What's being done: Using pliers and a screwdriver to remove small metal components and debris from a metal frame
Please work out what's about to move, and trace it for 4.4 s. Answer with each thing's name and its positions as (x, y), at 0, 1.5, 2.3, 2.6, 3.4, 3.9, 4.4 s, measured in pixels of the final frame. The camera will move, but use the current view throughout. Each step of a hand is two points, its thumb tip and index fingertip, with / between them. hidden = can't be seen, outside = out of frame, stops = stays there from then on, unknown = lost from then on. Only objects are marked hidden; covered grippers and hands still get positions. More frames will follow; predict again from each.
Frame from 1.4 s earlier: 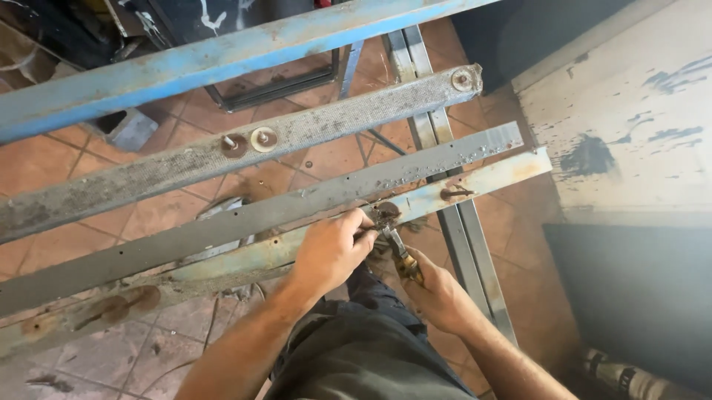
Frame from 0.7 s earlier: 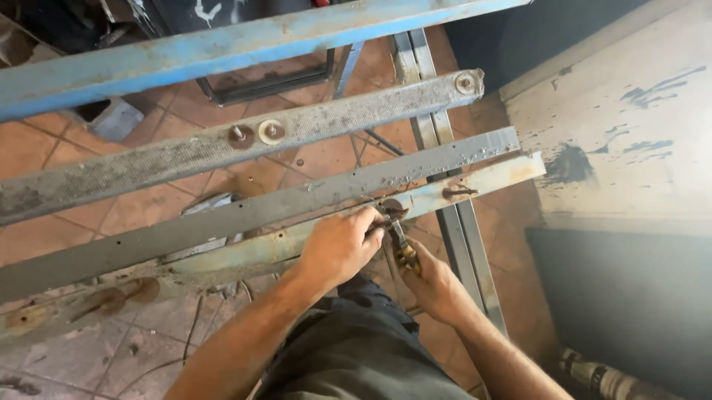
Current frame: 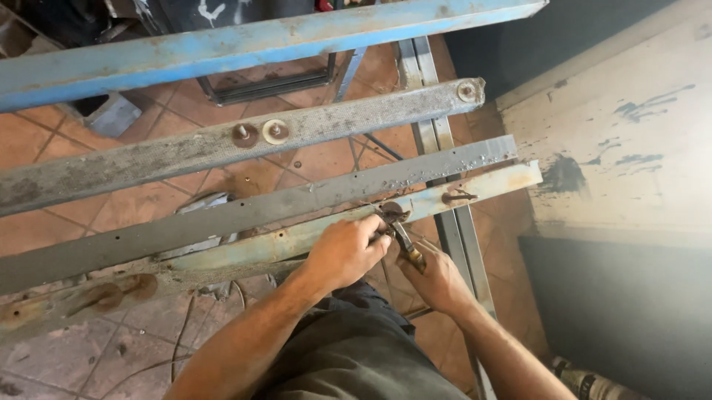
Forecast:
yellow-handled pliers: (407, 246) (403, 251) (425, 239) (427, 230) (420, 185) stops
left hand: (387, 242)/(381, 237) (388, 249)/(372, 231) (402, 229)/(389, 224) (391, 224)/(385, 221) (398, 222)/(397, 241) (396, 233)/(374, 250) (425, 218)/(394, 212)
right hand: (397, 265)/(400, 255) (394, 285)/(391, 272) (421, 269)/(411, 259) (420, 257)/(416, 251) (417, 204)/(412, 197) (415, 204)/(408, 194) (418, 205)/(411, 201)

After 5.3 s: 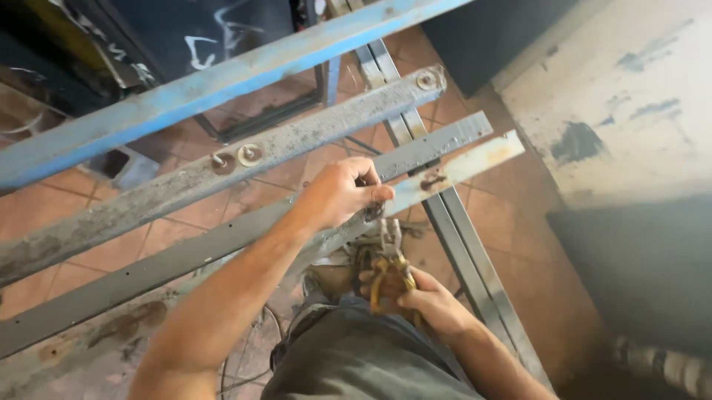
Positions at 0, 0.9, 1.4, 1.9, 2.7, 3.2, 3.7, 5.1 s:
yellow-handled pliers: (392, 261) (377, 242) (378, 233) (382, 234) (382, 234) (382, 251) (384, 232) (408, 262)
left hand: (397, 193)/(370, 198) (387, 201)/(373, 202) (374, 213)/(368, 207) (378, 222)/(369, 213) (400, 240)/(417, 246) (403, 234)/(417, 251) (406, 237)/(425, 239) (374, 220)/(377, 214)
right hand: (398, 304)/(374, 267) (382, 280)/(356, 238) (391, 271)/(363, 243) (375, 255)/(362, 265) (399, 244)/(376, 274) (399, 275)/(389, 289) (392, 242)/(404, 266) (410, 289)/(404, 260)

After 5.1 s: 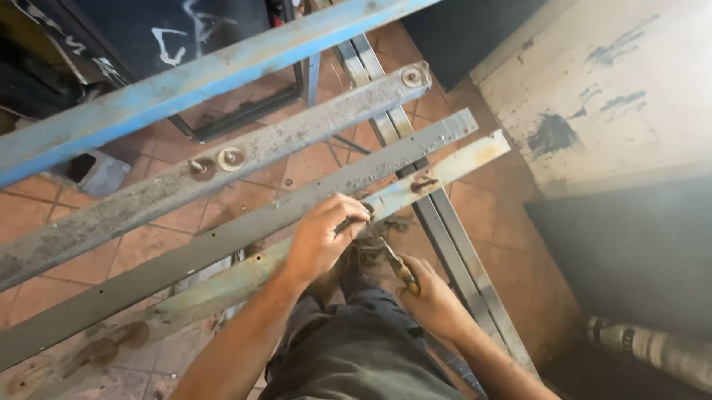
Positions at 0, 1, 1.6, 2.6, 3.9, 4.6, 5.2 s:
yellow-handled pliers: (397, 263) (389, 251) (429, 214) (403, 253) (402, 256) (434, 265) (455, 231)
left hand: (363, 224)/(366, 218) (366, 220)/(372, 213) (360, 217)/(366, 204) (370, 218)/(373, 214) (358, 217)/(370, 211) (407, 181)/(428, 172) (434, 169)/(437, 167)
right hand: (400, 290)/(393, 261) (391, 281)/(391, 263) (454, 212)/(450, 201) (400, 275)/(395, 269) (408, 275)/(404, 274) (438, 286)/(420, 264) (458, 264)/(437, 231)

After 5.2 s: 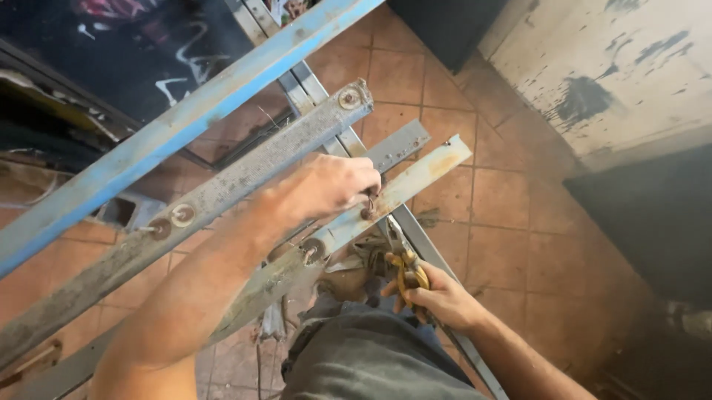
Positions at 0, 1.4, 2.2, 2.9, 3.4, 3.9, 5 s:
yellow-handled pliers: (405, 260) (407, 249) (397, 257) (377, 249) (372, 241) (373, 237) (415, 266)
left hand: (366, 200)/(371, 198) (386, 200)/(382, 207) (365, 215)/(363, 206) (361, 231)/(352, 234) (369, 263)/(355, 253) (394, 249)/(404, 247) (398, 277)/(389, 254)
right hand: (406, 297)/(388, 260) (408, 275)/(397, 257) (407, 289)/(384, 263) (379, 283)/(363, 264) (373, 264)/(373, 267) (405, 231)/(364, 254) (407, 291)/(402, 295)

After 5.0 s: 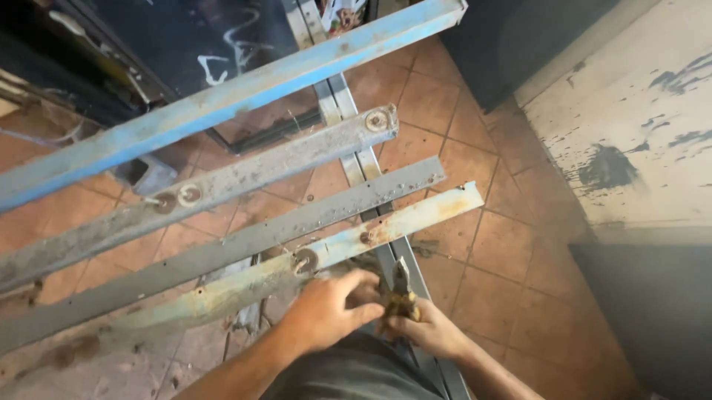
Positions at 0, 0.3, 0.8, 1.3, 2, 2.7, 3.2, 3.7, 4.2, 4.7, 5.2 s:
yellow-handled pliers: (402, 296) (432, 257) (407, 220) (407, 222) (422, 243) (369, 271) (371, 273) (383, 283) (380, 287) (373, 276) (371, 268)
left hand: (382, 305)/(379, 278) (368, 251)/(363, 231) (361, 244)/(363, 235) (362, 249)/(366, 238) (368, 243)/(370, 234) (359, 223)/(364, 237) (341, 224)/(358, 223) (364, 245)/(365, 236) (364, 240)/(363, 237) (348, 235)/(364, 239) (358, 227)/(364, 238)
right hand: (387, 319)/(382, 322) (431, 275)/(430, 258) (419, 229)/(412, 205) (426, 230)/(424, 208) (424, 271)/(416, 268) (365, 298)/(346, 282) (368, 305)/(351, 279) (382, 310)/(363, 289) (386, 314)/(364, 302) (373, 306)/(357, 281) (370, 297)/(351, 273)

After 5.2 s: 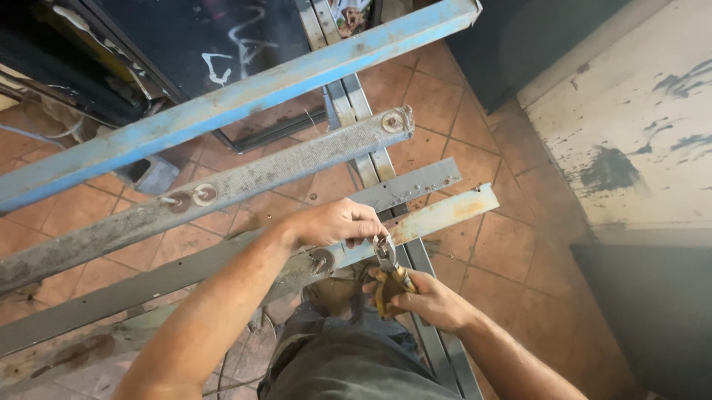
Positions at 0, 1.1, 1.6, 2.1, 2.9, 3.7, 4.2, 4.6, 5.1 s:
yellow-handled pliers: (389, 270) (357, 320) outside outside outside outside outside outside outside
left hand: (381, 230)/(385, 241) (335, 338)/(347, 301) outside/(263, 382) outside outside outside outside outside outside
right hand: (390, 299)/(369, 275) (361, 347)/(360, 339) outside/(293, 394) outside outside outside outside outside outside

